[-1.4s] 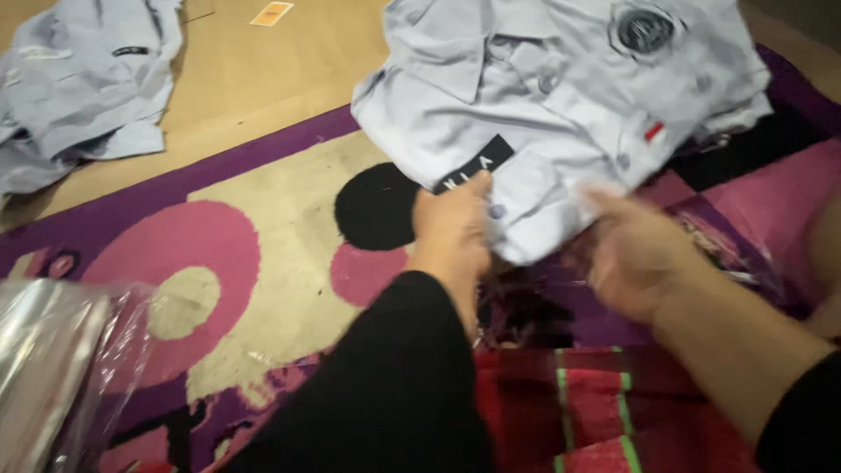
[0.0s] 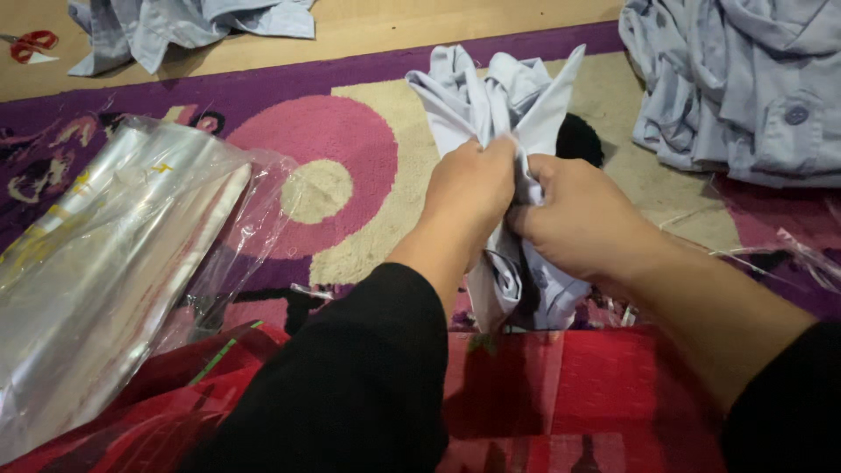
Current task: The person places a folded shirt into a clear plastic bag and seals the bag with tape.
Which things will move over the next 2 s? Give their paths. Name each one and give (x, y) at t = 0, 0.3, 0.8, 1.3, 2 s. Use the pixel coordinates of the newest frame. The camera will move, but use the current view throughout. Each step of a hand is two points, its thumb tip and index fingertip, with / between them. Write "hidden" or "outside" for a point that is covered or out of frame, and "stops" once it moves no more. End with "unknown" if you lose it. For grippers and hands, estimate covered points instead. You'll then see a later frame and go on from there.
light blue uniform shirt: (506, 177) (506, 190) (501, 235) (431, 237) (431, 237)
left hand: (548, 160)/(487, 173) (476, 189)/(471, 182) (352, 197)/(344, 224) (162, 299)/(121, 249) (134, 285)/(145, 277)
right hand: (499, 215)/(503, 201) (538, 220)/(506, 173) (499, 206)/(532, 204) (417, 217)/(448, 220) (421, 219)/(453, 216)

